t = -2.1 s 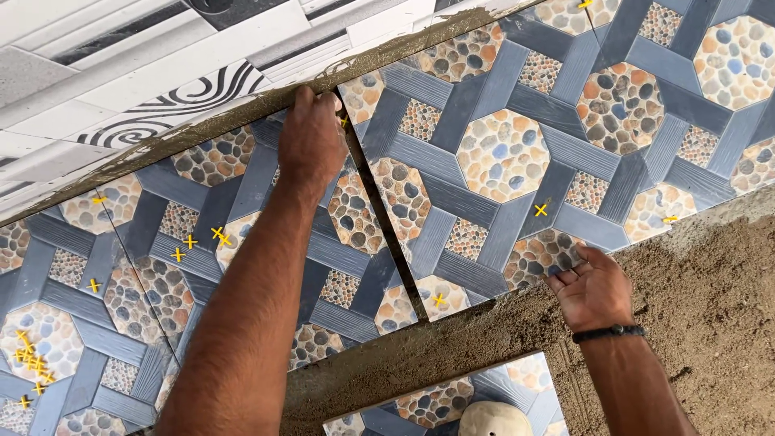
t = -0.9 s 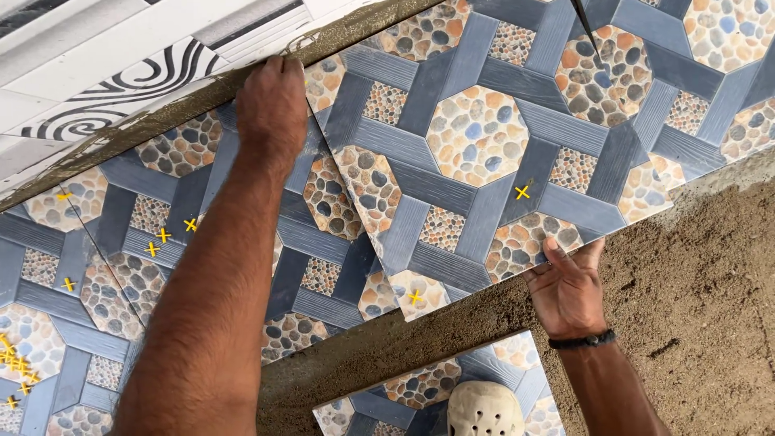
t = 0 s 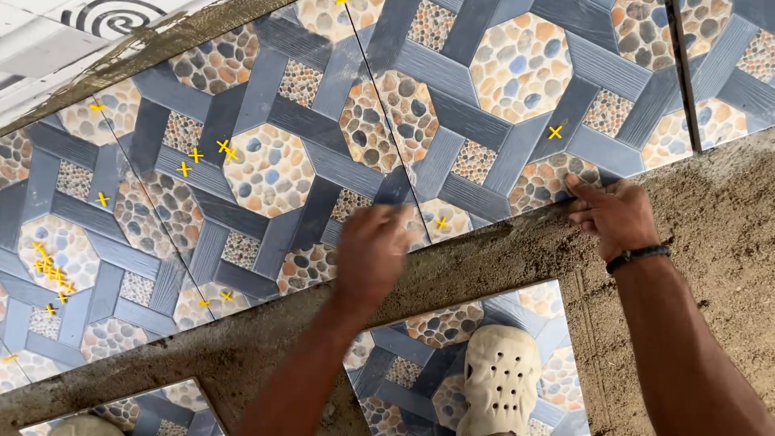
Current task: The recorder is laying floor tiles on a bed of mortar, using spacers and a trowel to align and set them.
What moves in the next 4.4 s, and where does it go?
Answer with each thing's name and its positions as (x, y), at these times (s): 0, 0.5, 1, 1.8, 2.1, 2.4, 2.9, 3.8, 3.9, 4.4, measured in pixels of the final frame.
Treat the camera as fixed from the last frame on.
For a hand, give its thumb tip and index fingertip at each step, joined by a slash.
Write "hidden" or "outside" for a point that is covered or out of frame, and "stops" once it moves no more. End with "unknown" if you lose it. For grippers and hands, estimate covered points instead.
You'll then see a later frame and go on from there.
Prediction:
blue pebble-pattern tile: (521, 68) (540, 62) (516, 57) (510, 102) stops
left hand: (412, 232)/(407, 208) (430, 229)/(424, 209) (423, 228)/(418, 207) (342, 257)/(292, 155) (321, 274)/(266, 176) (327, 291)/(270, 196) (366, 247)/(326, 145) (394, 218)/(366, 113) (403, 210)/(357, 117) (385, 176)/(337, 132)
right hand: (573, 183)/(580, 189) (588, 177)/(599, 185) (568, 172)/(582, 176) (475, 103)/(509, 46) (432, 119)/(462, 62) (457, 136)/(480, 73) (514, 112)/(539, 46) (519, 89)/(526, 13) (511, 98)/(513, 15) (516, 103)/(499, 4)

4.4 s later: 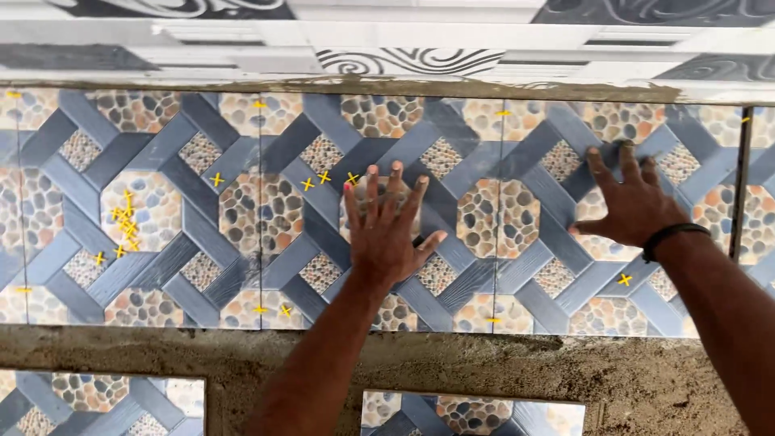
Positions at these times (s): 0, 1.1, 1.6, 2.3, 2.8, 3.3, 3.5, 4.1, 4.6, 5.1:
blue pebble-pattern tile: (760, 212) (760, 212) (760, 212) (760, 212) (760, 212) (760, 212) (760, 212) (760, 212) (760, 212) (599, 282)
left hand: (443, 236)/(422, 179) (200, 210)/(158, 192) (318, 207)/(269, 190) (343, 195)/(304, 163) (345, 191)/(303, 152) (225, 172)/(187, 152) (332, 190)/(321, 165) (457, 147)/(459, 137) (456, 140)/(449, 129) (478, 143)/(483, 133)
right hand: (569, 232)/(592, 152) (600, 240)/(623, 160) (358, 183)/(351, 133) (369, 224)/(388, 164) (492, 356)/(499, 378) (543, 372)/(526, 372) (552, 378)/(547, 375) (612, 424)/(599, 418) (615, 418)/(601, 414) (641, 419)/(633, 412)

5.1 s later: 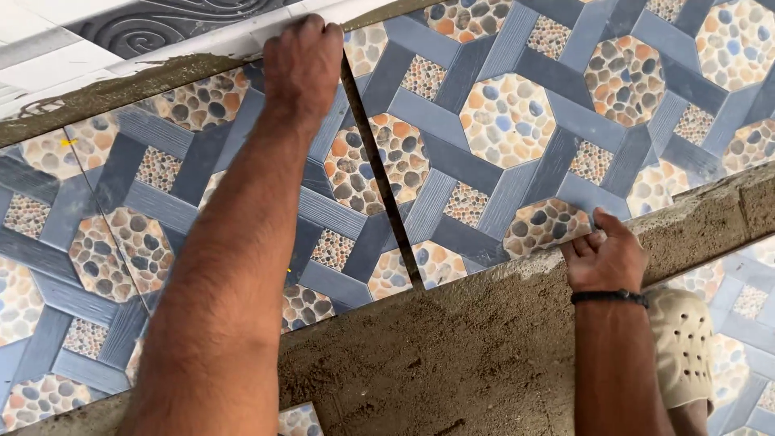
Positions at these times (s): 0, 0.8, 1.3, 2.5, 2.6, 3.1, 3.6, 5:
blue pebble-pattern tile: (507, 120) (511, 103) (528, 101) (552, 98) (554, 100) (555, 99) (536, 94) (334, 132)
yellow cross tile spacer: (591, 120) (591, 120) (591, 120) (433, 233) hidden hidden hidden (276, 275)
left hand: (327, 51)/(325, 38) (324, 29)/(332, 21) (326, 79)/(331, 64) (436, 240)/(434, 228) (443, 241)/(440, 231) (445, 244)/(450, 239) (434, 240)/(438, 212) (356, 171)/(341, 157)
right hand: (599, 216)/(597, 218) (582, 211)/(616, 199) (594, 210)/(615, 201) (613, 187)/(629, 188) (612, 189)/(627, 189) (611, 189)/(624, 190) (591, 195)/(602, 198) (515, 242)/(508, 228)

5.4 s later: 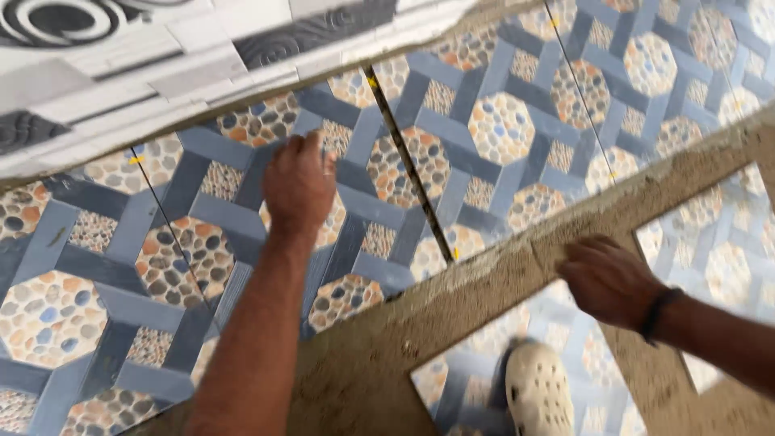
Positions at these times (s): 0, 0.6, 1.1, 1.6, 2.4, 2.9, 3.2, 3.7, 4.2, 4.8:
blue pebble-pattern tile: (501, 127) (501, 127) (501, 127) (501, 127) (487, 70) (487, 75) (485, 84) (473, 87) (470, 79) (478, 89)
yellow cross tile spacer: (373, 82) (313, 86) (306, 100) (299, 108) (287, 122) (280, 108) (289, 101) (303, 90) (309, 84) (294, 106)
left hand: (332, 153)/(317, 130) (307, 96)/(297, 85) (304, 114)/(289, 102) (372, 273)/(376, 281) (277, 124)/(265, 110) (274, 114)/(256, 99) (270, 95)/(270, 85) (295, 95)/(292, 76) (302, 88)/(300, 78) (335, 181)/(332, 164)
right hand: (569, 272)/(568, 277) (546, 229)/(538, 229) (547, 215)/(538, 223) (548, 207)/(548, 213) (538, 205)/(567, 203) stops

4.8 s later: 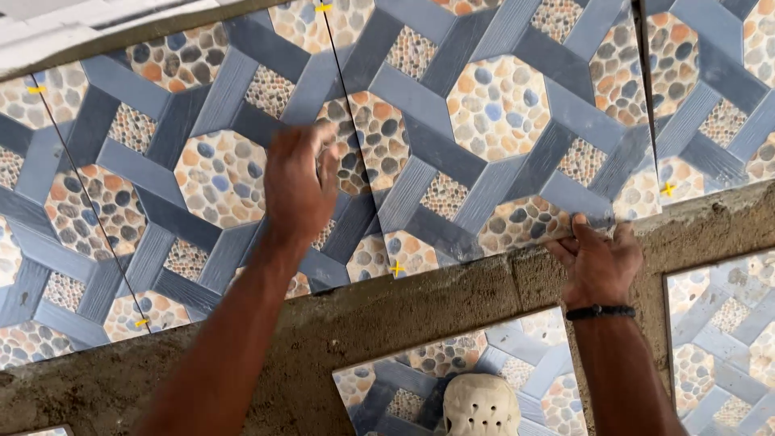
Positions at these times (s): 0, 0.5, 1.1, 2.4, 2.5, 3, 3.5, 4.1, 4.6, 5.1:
blue pebble-pattern tile: (499, 108) (504, 127) (507, 130) (463, 159) (467, 159) (285, 223) stops
yellow cross tile spacer: (396, 269) (399, 269) hidden (360, 290) stops
left hand: (335, 152)/(333, 132) (411, 277)/(390, 261) (397, 270)/(391, 259) (362, 255)/(337, 162) (359, 254)/(335, 162) (345, 239)/(327, 154) (336, 236)/(315, 155) (246, 244)/(236, 188) (159, 205)/(135, 178) (211, 183)/(180, 145)
right hand: (581, 223)/(626, 227) (585, 225)/(629, 222) (580, 221)/(623, 222) (536, 250)/(589, 257) (534, 252)/(588, 258) (691, 339)/(705, 351) unknown

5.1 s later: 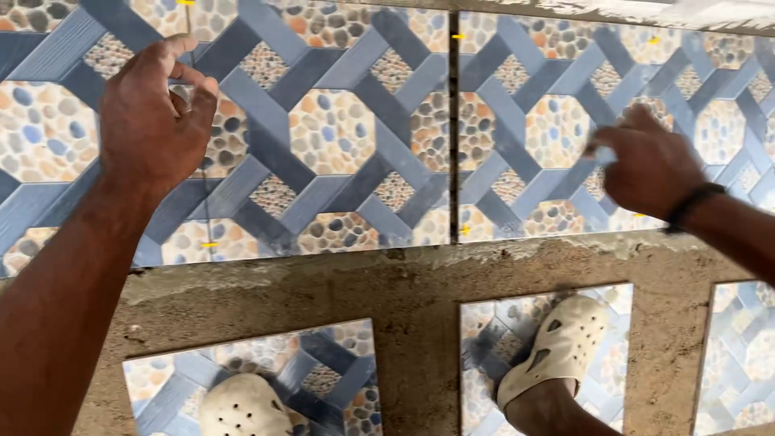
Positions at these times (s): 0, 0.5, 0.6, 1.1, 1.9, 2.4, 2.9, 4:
blue pebble-pattern tile: (557, 131) (557, 131) (557, 131) (557, 131) (557, 131) (557, 131) (557, 131) (577, 89)
yellow cross tile spacer: (465, 229) (465, 229) (461, 222) hidden hidden (421, 54) (441, 183) hidden
left hand: (212, 86)/(189, 41) (402, 224)/(394, 192) (410, 232)/(408, 198) (402, 231)/(392, 218) (390, 101)/(387, 101) (388, 70)/(394, 51) (420, 184)/(421, 185) (422, 207)/(419, 203)
right hand: (628, 171)/(595, 151) (710, 277)/(707, 266) (673, 284)/(677, 272) (660, 231)/(678, 189) (614, 270)/(601, 268) (575, 219)/(561, 215) (598, 202)/(583, 217) (555, 208)/(593, 214)

